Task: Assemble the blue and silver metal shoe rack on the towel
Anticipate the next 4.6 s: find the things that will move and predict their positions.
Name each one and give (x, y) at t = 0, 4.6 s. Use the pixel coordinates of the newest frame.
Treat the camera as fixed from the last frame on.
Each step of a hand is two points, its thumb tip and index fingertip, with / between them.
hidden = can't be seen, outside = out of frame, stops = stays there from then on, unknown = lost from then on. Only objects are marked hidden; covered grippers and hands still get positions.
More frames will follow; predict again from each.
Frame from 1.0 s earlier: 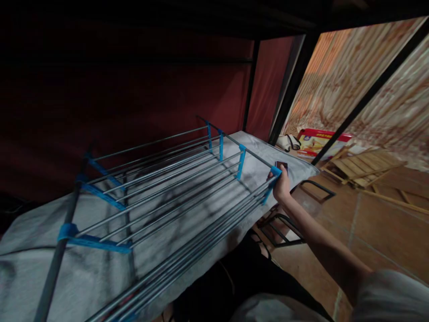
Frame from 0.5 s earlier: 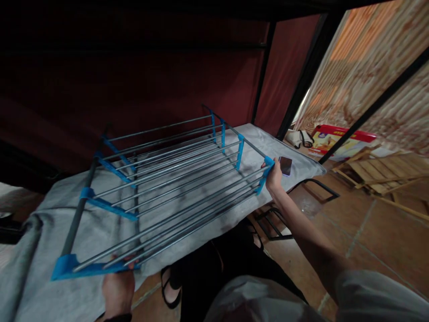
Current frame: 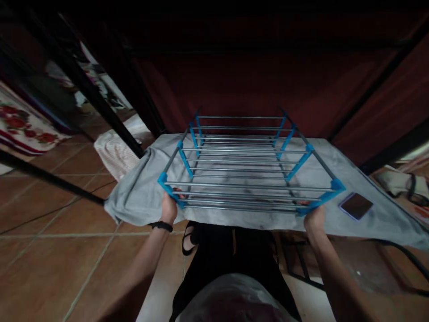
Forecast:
smartphone with purple case: (356, 206) (377, 216)
left hand: (169, 187)/(177, 192) (188, 203)/(186, 206)
right hand: (313, 199)/(307, 203) (379, 210)/(378, 214)

